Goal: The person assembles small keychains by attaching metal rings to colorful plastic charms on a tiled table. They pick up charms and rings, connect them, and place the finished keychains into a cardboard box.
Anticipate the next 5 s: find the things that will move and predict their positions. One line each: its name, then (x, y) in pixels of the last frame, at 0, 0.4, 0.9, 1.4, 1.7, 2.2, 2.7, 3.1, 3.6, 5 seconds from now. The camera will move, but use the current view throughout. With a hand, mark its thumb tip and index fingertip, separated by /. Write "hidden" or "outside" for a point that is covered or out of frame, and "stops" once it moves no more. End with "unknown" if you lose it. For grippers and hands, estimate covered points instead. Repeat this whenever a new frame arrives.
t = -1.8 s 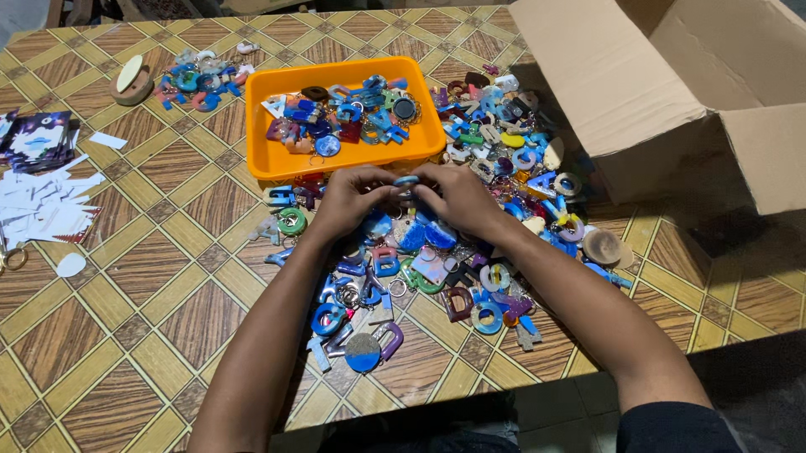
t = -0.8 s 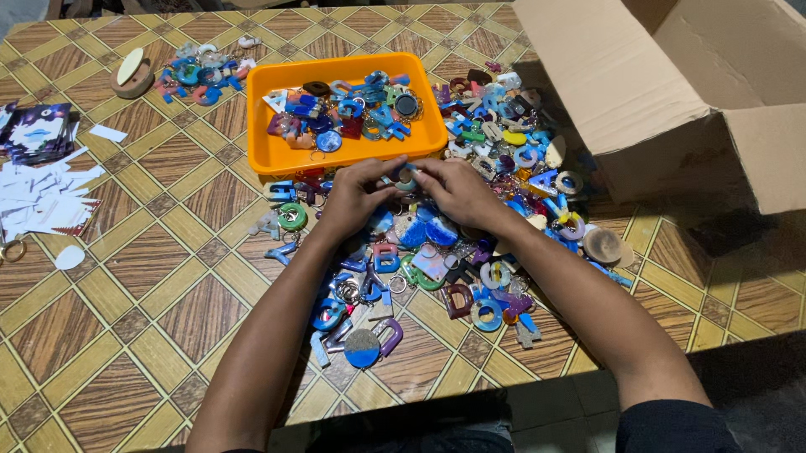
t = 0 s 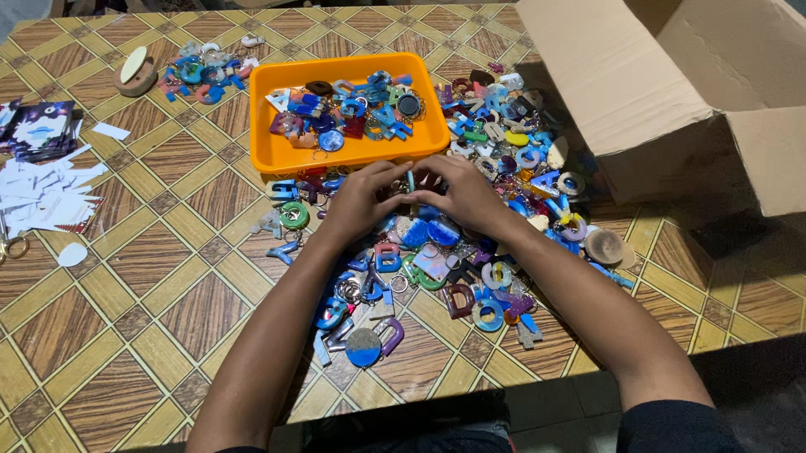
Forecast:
blue round letter keychain: (411, 181) (410, 182) (410, 176) (413, 180) (412, 180) (408, 182) (407, 190) (412, 182) (415, 177) (436, 147)
left hand: (409, 200)/(413, 164) (408, 199)/(413, 164) (409, 194)/(409, 171) (416, 194)/(409, 178) (415, 197)/(410, 174) (401, 194)/(408, 151) (399, 195)/(404, 147) (406, 194)/(407, 163) (420, 197)/(413, 163) (426, 207)/(420, 182)
right hand: (409, 199)/(411, 174) (410, 201)/(416, 171) (409, 207)/(400, 157) (418, 198)/(402, 160) (414, 203)/(399, 161) (410, 195)/(401, 160) (409, 203)/(404, 168) (415, 197)/(407, 167) (421, 189)/(412, 161) (426, 161)/(432, 127)

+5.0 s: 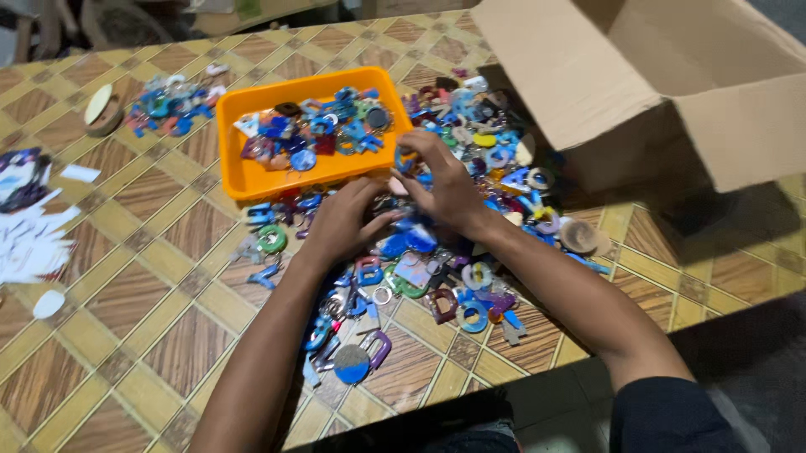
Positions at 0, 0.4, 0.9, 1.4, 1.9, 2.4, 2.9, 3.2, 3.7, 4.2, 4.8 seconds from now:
blue round letter keychain: (401, 157) (477, 51) (628, 68) hidden hidden hidden hidden hidden hidden hidden hidden
blue and gray letter N keychain: hidden hidden hidden hidden hidden hidden (416, 170) (389, 182) (390, 186) (378, 184) (379, 183)
left hand: (399, 216)/(392, 192) (396, 212)/(393, 197) (389, 210)/(383, 198) (387, 209)/(382, 199) (386, 209)/(388, 200) (385, 207)/(383, 199) (371, 191)/(369, 180) (396, 231)/(392, 171) (393, 220)/(388, 197) (373, 191)/(373, 181) (374, 201)/(370, 162)
right hand: (393, 172)/(394, 139) (463, 61)/(481, 19) (622, 90)/(633, 74) (637, 112)/(642, 124) outside (425, 171)/(432, 143) (415, 180)/(421, 165) (375, 231)/(382, 207) (387, 192)/(386, 177) (391, 192)/(381, 163) (391, 198)/(383, 162)

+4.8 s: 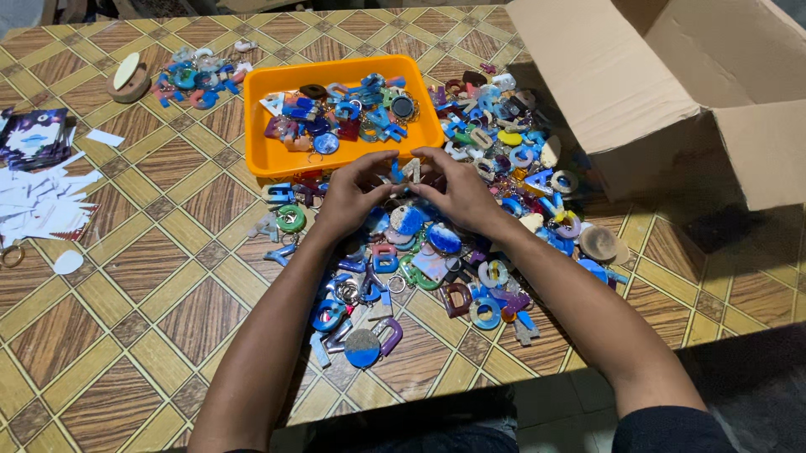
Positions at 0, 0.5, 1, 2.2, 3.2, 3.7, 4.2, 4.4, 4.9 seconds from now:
right hand: (415, 187)/(411, 150) (421, 190)/(413, 155) (423, 193)/(417, 155) (416, 184)/(412, 150) (418, 184)/(412, 150) (421, 187)/(414, 147) (421, 185)/(414, 149) (420, 186)/(412, 152) (407, 195)/(397, 164)

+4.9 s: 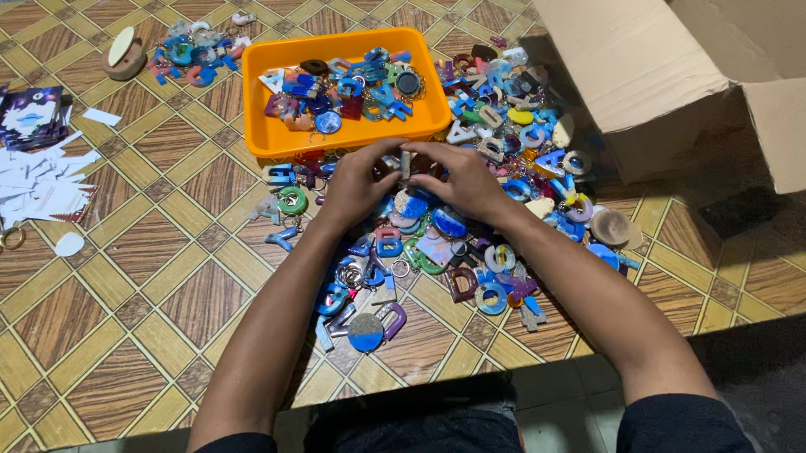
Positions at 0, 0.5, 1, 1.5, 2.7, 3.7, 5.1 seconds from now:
blue and gray letter N keychain: (405, 164) (405, 164) (406, 163) (415, 156) (418, 163) (421, 171) (423, 160)
left hand: (396, 175)/(407, 138) (397, 176)/(405, 139) (399, 178)/(406, 140) (404, 170)/(410, 134) (419, 173)/(419, 149) (416, 188)/(420, 149) (412, 173)/(421, 152)
right hand: (411, 176)/(401, 143) (408, 179)/(400, 147) (404, 182)/(399, 140) (422, 169)/(420, 137) (422, 183)/(416, 150) (427, 171)/(421, 137) (411, 175)/(416, 136)

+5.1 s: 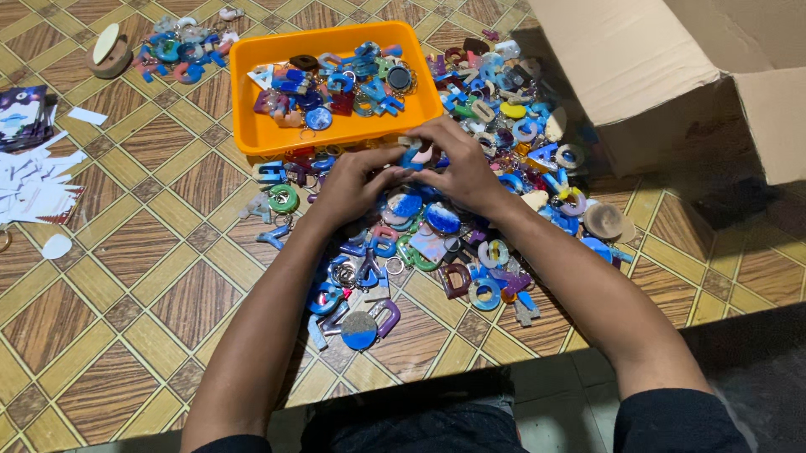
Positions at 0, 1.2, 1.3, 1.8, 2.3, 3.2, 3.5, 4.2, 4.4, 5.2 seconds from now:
blue and gray letter N keychain: (414, 156) (416, 154) (417, 153) (445, 121) outside hidden hidden hidden hidden hidden
left hand: (404, 169)/(413, 147) (415, 185)/(411, 144) (418, 185)/(414, 137) (422, 184)/(418, 157) (419, 180)/(417, 157) (415, 179)/(414, 159) (412, 178)/(410, 163) (405, 172)/(407, 158) (381, 148)/(386, 141) (386, 149)/(388, 142)
right hand: (403, 172)/(407, 131) (405, 168)/(404, 134) (408, 164)/(409, 129) (423, 134)/(445, 93) outside outside (477, 106)/(473, 85) (444, 141)/(438, 114) (430, 141)/(422, 131) (455, 147)/(464, 128)

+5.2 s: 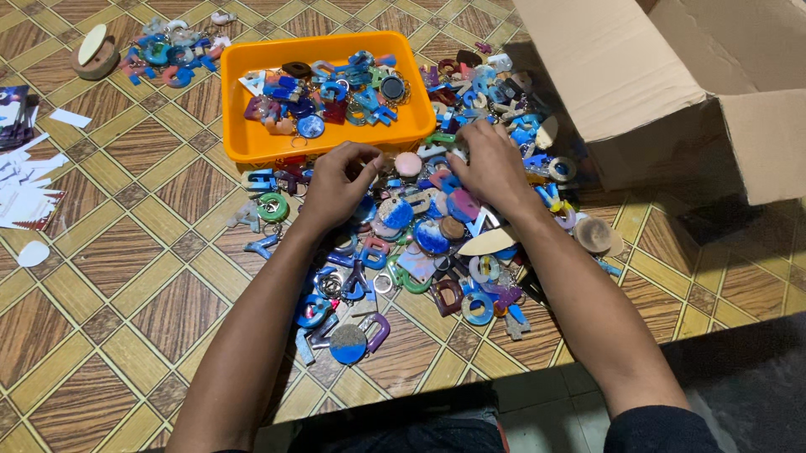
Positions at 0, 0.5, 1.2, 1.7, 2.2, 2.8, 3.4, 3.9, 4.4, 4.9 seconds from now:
left hand: (380, 160)/(382, 153) (374, 156)/(377, 147) (369, 165)/(382, 138) (385, 174)/(394, 148) (409, 196)/(402, 168) (401, 190)/(400, 162) (401, 194)/(401, 146) (398, 193)/(401, 147) (401, 194)/(398, 149) (402, 187)/(397, 148)
right hand: (449, 159)/(458, 140) (417, 164)/(413, 151) (397, 193)/(398, 180) (402, 186)/(398, 177) (408, 161)/(406, 160) (429, 134)/(426, 137) (415, 150)/(414, 123) (406, 158)/(396, 152) stops

